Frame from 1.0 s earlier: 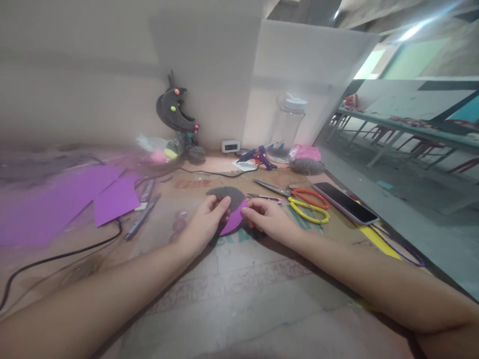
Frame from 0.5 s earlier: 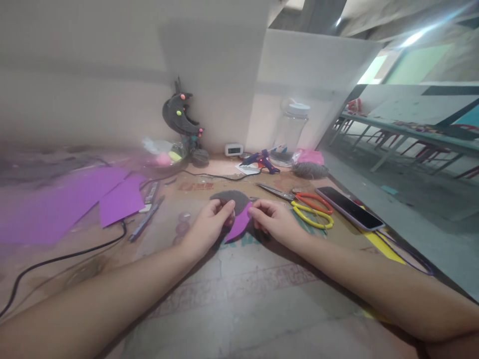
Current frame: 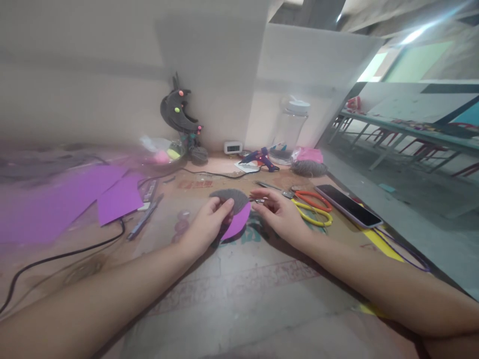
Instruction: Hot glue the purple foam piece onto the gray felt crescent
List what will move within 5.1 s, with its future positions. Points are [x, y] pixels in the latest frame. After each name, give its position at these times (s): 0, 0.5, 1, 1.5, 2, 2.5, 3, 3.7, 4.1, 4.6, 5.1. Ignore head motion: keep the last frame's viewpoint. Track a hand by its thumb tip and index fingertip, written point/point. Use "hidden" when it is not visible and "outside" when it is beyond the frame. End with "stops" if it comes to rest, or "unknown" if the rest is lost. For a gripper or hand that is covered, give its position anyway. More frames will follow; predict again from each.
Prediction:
gray felt crescent: [235, 197] [237, 199] [232, 195] [233, 195] [234, 198] [231, 204] [220, 195] [231, 188] [227, 194] stops
purple foam piece: [238, 223] [238, 226] [236, 219] [239, 216] [244, 209] [250, 201] [240, 197] [248, 200] [244, 203] stops
left hand: [236, 200]/[229, 213] [237, 202]/[231, 215] [234, 197]/[227, 210] [235, 195]/[229, 207] [230, 192]/[233, 211] [232, 192]/[233, 203] [224, 187]/[219, 195] [230, 195]/[224, 207] [227, 195]/[222, 202] stops
right hand: [253, 206]/[251, 194] [256, 201]/[254, 206] [264, 195]/[264, 197] [249, 213]/[247, 215] [259, 209]/[258, 212] [262, 214]/[263, 213] [256, 205]/[253, 195] [258, 195]/[261, 203] [271, 182]/[272, 186] [276, 168]/[275, 162] [258, 164]/[261, 160]

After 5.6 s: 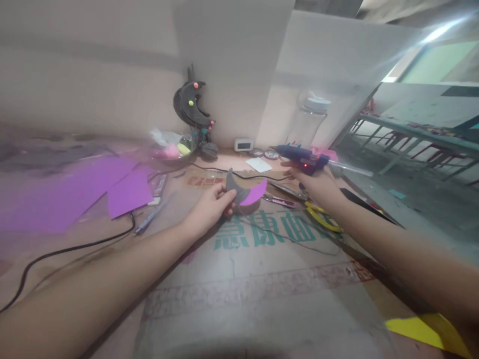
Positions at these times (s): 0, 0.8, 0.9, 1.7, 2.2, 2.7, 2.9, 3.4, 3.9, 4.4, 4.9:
blue hot glue gun: [301, 157] [284, 208] [283, 207] [278, 211] [277, 212] [279, 211] [280, 210] [283, 208] [285, 204] [287, 202] [288, 201]
right hand: [289, 170]/[284, 167] [272, 220]/[279, 218] [272, 221]/[277, 218] [271, 220]/[280, 221] [268, 221]/[280, 222] [272, 219]/[281, 220] [272, 219]/[282, 220] [273, 218]/[280, 217] [275, 215]/[282, 215] [277, 209]/[280, 210] [278, 210]/[283, 209]

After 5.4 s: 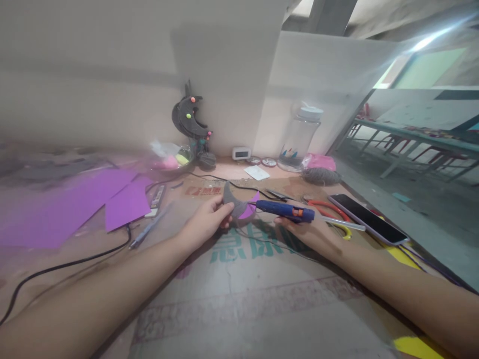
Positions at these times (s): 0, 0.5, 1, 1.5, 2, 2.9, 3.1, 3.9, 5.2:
gray felt crescent: [234, 203] [231, 199] [233, 203] [233, 201] [231, 197] [240, 210] [240, 208] [241, 213] [241, 219]
purple foam piece: [251, 206] [251, 200] [253, 202] [252, 199] [250, 194] [250, 210] [251, 208] [254, 215] [255, 226]
blue hot glue gun: [284, 210] [291, 210] [311, 178] [271, 160] [268, 166] stops
left hand: [236, 205]/[233, 210] [233, 202]/[231, 208] [235, 204]/[233, 208] [236, 202]/[233, 207] [234, 202]/[232, 206] [239, 207]/[239, 206] [246, 219]/[240, 205] [249, 224]/[240, 213] [233, 203]/[241, 217]
right hand: [275, 217]/[283, 220] [281, 217]/[285, 218] [301, 185]/[293, 190] [269, 165]/[270, 165] [279, 178]/[281, 177] [257, 225]/[253, 231] [261, 215]/[256, 220] [264, 206]/[261, 211] [262, 213]/[262, 218]

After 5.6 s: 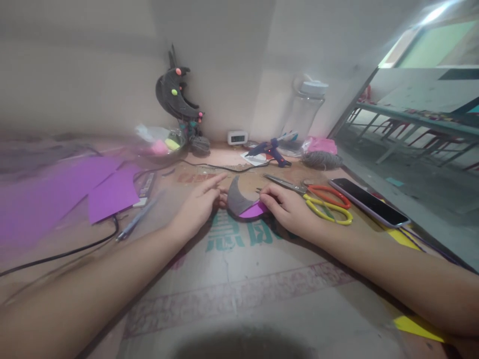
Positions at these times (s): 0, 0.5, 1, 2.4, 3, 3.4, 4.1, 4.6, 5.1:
gray felt crescent: [237, 200] [241, 203] [244, 201] [243, 199] [238, 197] [234, 195] [233, 191] [233, 192] [239, 192]
purple foam piece: [252, 210] [253, 210] [258, 207] [257, 207] [250, 206] [247, 204] [249, 199] [248, 203] [254, 200]
left hand: [223, 190]/[226, 174] [239, 198]/[240, 194] [246, 218]/[248, 194] [242, 210]/[249, 191] [231, 195]/[238, 188] [227, 191]/[235, 187] [226, 190]/[231, 188] [227, 191]/[236, 189] [243, 206]/[242, 185]
right hand: [261, 197]/[263, 204] [262, 196]/[264, 202] [263, 191]/[267, 199] [264, 192]/[266, 198] [264, 194]/[260, 196] [261, 196]/[258, 196] [260, 207]/[266, 201] [262, 209]/[250, 199] [263, 198]/[260, 195]

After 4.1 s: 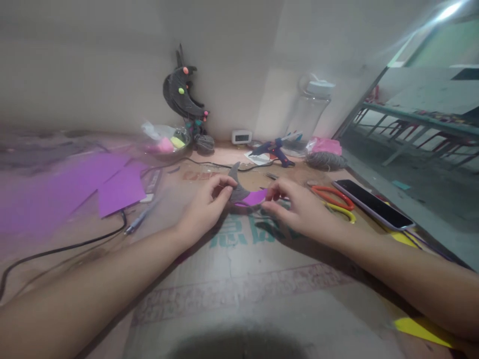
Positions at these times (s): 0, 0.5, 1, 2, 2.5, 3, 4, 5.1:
gray felt crescent: [237, 190] [237, 191] [243, 191] [241, 190] [241, 189] [245, 195] stops
purple foam piece: [253, 198] [252, 202] [258, 199] [254, 196] [258, 193] [256, 203] [257, 208] [258, 208]
left hand: [231, 189]/[235, 187] [232, 190]/[240, 188] [247, 205]/[246, 185] [244, 202]/[243, 186] [243, 202]/[242, 185] [244, 209]/[245, 195] [242, 209]/[249, 193] [243, 209]/[251, 199]
right hand: [263, 206]/[270, 201] [266, 209]/[254, 199] [266, 198]/[263, 195] [261, 205]/[263, 199] [265, 201]/[263, 203] [261, 200]/[258, 196] [263, 199]/[264, 204] [263, 198]/[265, 204]

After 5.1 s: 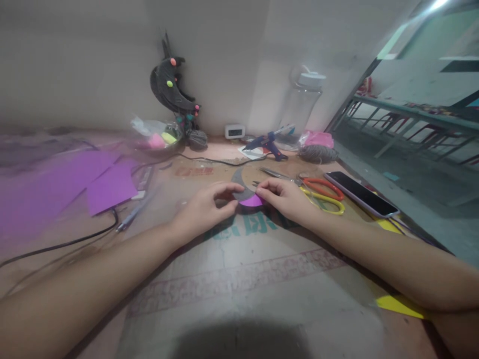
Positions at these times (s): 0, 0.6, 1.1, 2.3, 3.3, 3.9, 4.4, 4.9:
left hand: [236, 202]/[243, 192] [243, 202]/[244, 189] [238, 198]/[246, 186] [236, 200]/[242, 189] [232, 186]/[234, 191] [231, 183]/[233, 195] [239, 192]/[234, 203] [230, 183]/[237, 195]
right hand: [256, 191]/[258, 197] [256, 191]/[259, 199] [256, 190]/[259, 197] [254, 195]/[256, 200] [253, 196]/[253, 198] [253, 196]/[251, 199] [252, 198]/[250, 202] [252, 198]/[253, 206]

